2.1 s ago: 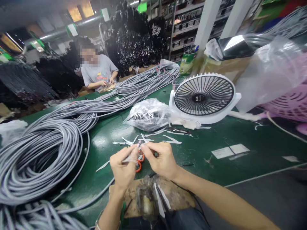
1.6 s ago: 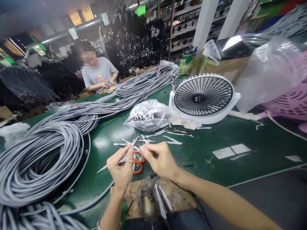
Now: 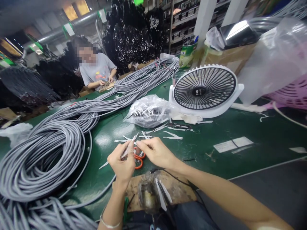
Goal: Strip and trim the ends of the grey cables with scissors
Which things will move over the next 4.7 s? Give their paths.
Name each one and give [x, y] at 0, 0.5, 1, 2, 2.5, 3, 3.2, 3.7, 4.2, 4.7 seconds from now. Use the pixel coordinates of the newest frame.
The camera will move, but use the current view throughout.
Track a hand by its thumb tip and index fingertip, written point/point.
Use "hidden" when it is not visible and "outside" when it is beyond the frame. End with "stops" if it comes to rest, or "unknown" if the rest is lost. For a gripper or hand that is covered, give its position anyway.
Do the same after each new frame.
orange-handled scissors: [138, 158] [138, 158] [138, 158] [138, 158] [138, 158] [138, 158] [138, 158] [138, 158] [134, 150] [135, 152]
grey cable: [101, 194] [103, 193] [101, 196] [97, 200] [94, 202] [96, 201] [99, 199] [93, 203] [115, 174] [114, 176]
thin dark blade tool: [150, 146] [149, 142] [149, 138] [155, 134] [152, 139] [147, 130] [151, 131] hidden hidden hidden
left hand: [132, 144]/[134, 142] [137, 145]/[140, 146] [135, 144]/[139, 146] [140, 147]/[142, 151] [130, 143]/[125, 131] [135, 142]/[138, 141] [135, 143]/[139, 142] [118, 135]/[119, 132] [108, 139]/[106, 139] [118, 146]/[119, 154]
right hand: [136, 142]/[140, 157] [157, 116]/[155, 129] [141, 134]/[145, 143] [144, 134]/[147, 140] [138, 141]/[136, 132] [142, 137]/[144, 143] [142, 132]/[150, 138] [145, 147]/[147, 149] [141, 151]/[140, 152] [134, 151]/[139, 150]

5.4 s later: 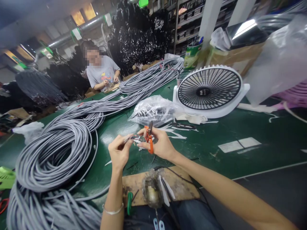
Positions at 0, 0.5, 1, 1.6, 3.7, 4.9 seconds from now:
orange-handled scissors: [150, 137] [155, 133] [152, 133] [144, 142] [139, 142] [142, 139]
grey cable: [101, 194] [108, 188] [107, 187] [103, 189] outside hidden
left hand: [132, 139]/[134, 135] [131, 134]/[135, 139] [139, 140]/[137, 136] [128, 144]/[132, 149] outside unknown
right hand: [137, 144]/[145, 139] [140, 135]/[149, 135] [139, 135]/[146, 136] [138, 142]/[143, 143] [149, 147]/[144, 152] [134, 153]/[134, 154]

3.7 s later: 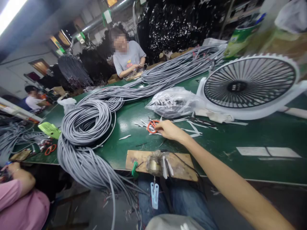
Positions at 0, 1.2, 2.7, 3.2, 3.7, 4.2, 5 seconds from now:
grey cable: hidden outside [126, 140] [125, 140] [126, 139] stops
left hand: [70, 200]/[67, 192] outside/[20, 125] [158, 122]/[161, 122] [153, 119]/[155, 117] [153, 121]/[155, 117] [154, 122]/[157, 120] [152, 121]/[154, 117]
right hand: [161, 131]/[155, 134] [147, 131]/[147, 133] [166, 108]/[163, 116] [161, 114]/[159, 119] [157, 117]/[156, 125] [158, 118]/[155, 124] [159, 118]/[159, 122]

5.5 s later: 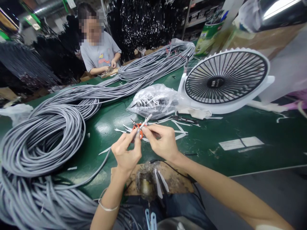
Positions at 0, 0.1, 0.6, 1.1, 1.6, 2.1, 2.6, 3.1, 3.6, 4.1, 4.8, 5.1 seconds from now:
thin dark blade tool: [155, 135] [153, 140] [153, 139] [152, 140] [154, 143] [152, 133] [153, 132] [153, 132] [154, 131] [154, 131] [149, 133] [150, 133]
left hand: [137, 134]/[139, 130] [137, 134]/[139, 130] [136, 134]/[139, 130] [138, 133]/[141, 129] [122, 122]/[127, 121] [133, 127]/[137, 128] [137, 129]/[139, 126] [138, 132]/[141, 128] [136, 129]/[139, 126] [135, 128]/[137, 128] [134, 126]/[130, 136] [136, 126]/[133, 136]
right hand: [142, 128]/[141, 136] [143, 131]/[141, 137] [141, 131]/[141, 138] [142, 131]/[141, 136] [139, 138]/[138, 143] [142, 126]/[142, 131] [141, 126]/[141, 134] [142, 127]/[141, 134] [141, 141]/[139, 146] [144, 124]/[146, 128] [141, 127]/[140, 133] [140, 128]/[139, 135]

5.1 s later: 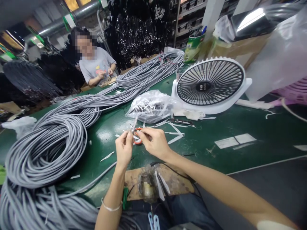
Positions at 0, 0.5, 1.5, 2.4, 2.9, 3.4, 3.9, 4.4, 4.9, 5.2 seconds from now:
grey cable: [103, 174] [104, 174] [103, 177] [108, 177] [103, 181] [106, 179] [108, 179] [108, 180] [105, 181] [104, 189]
thin dark blade tool: [147, 136] [149, 141] [154, 123] [152, 127] [153, 128] [153, 128] [153, 129] [154, 124] [150, 117] [152, 121]
left hand: [134, 131]/[133, 140] [139, 134]/[140, 136] [134, 129]/[134, 138] [139, 132]/[140, 137] [133, 132]/[137, 139] [141, 136]/[144, 143] [138, 132]/[137, 135] [140, 130]/[139, 136] [139, 133]/[140, 136] [130, 139]/[128, 143]
right hand: [138, 132]/[138, 139] [139, 135]/[139, 143] [149, 116]/[150, 117] [144, 122]/[146, 131] [139, 132]/[135, 129] [141, 122]/[144, 128] [140, 126]/[143, 134] [145, 121]/[139, 125] [145, 119]/[145, 128] [147, 116]/[148, 126]

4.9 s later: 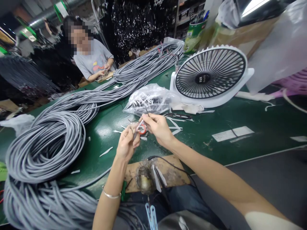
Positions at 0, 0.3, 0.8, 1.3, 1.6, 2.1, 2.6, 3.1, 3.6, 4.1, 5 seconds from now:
grey cable: [101, 176] [100, 184] [100, 183] [96, 187] [98, 175] [99, 170] [100, 171] [102, 173] [99, 177] [101, 174] [101, 171]
thin dark blade tool: [147, 112] [148, 116] [150, 121] [141, 157] [157, 126] [147, 133] [158, 119] [152, 133] [146, 150] [142, 134] [148, 130]
left hand: [135, 129]/[136, 131] [126, 135]/[124, 138] [139, 130]/[136, 130] [127, 124]/[129, 127] [125, 131]/[124, 132] [129, 132]/[129, 133] [133, 133]/[132, 130] [135, 131]/[131, 129] [126, 126]/[126, 126] [130, 128]/[130, 127] [131, 132]/[134, 127]
right hand: [141, 114]/[141, 123] [143, 111]/[144, 121] [134, 123]/[137, 111] [127, 152]/[127, 145] [145, 118]/[145, 121] [136, 128]/[137, 130] [145, 114]/[147, 120] [135, 129]/[135, 114] [130, 144]/[128, 132] [134, 130]/[130, 133] [137, 123]/[140, 126]

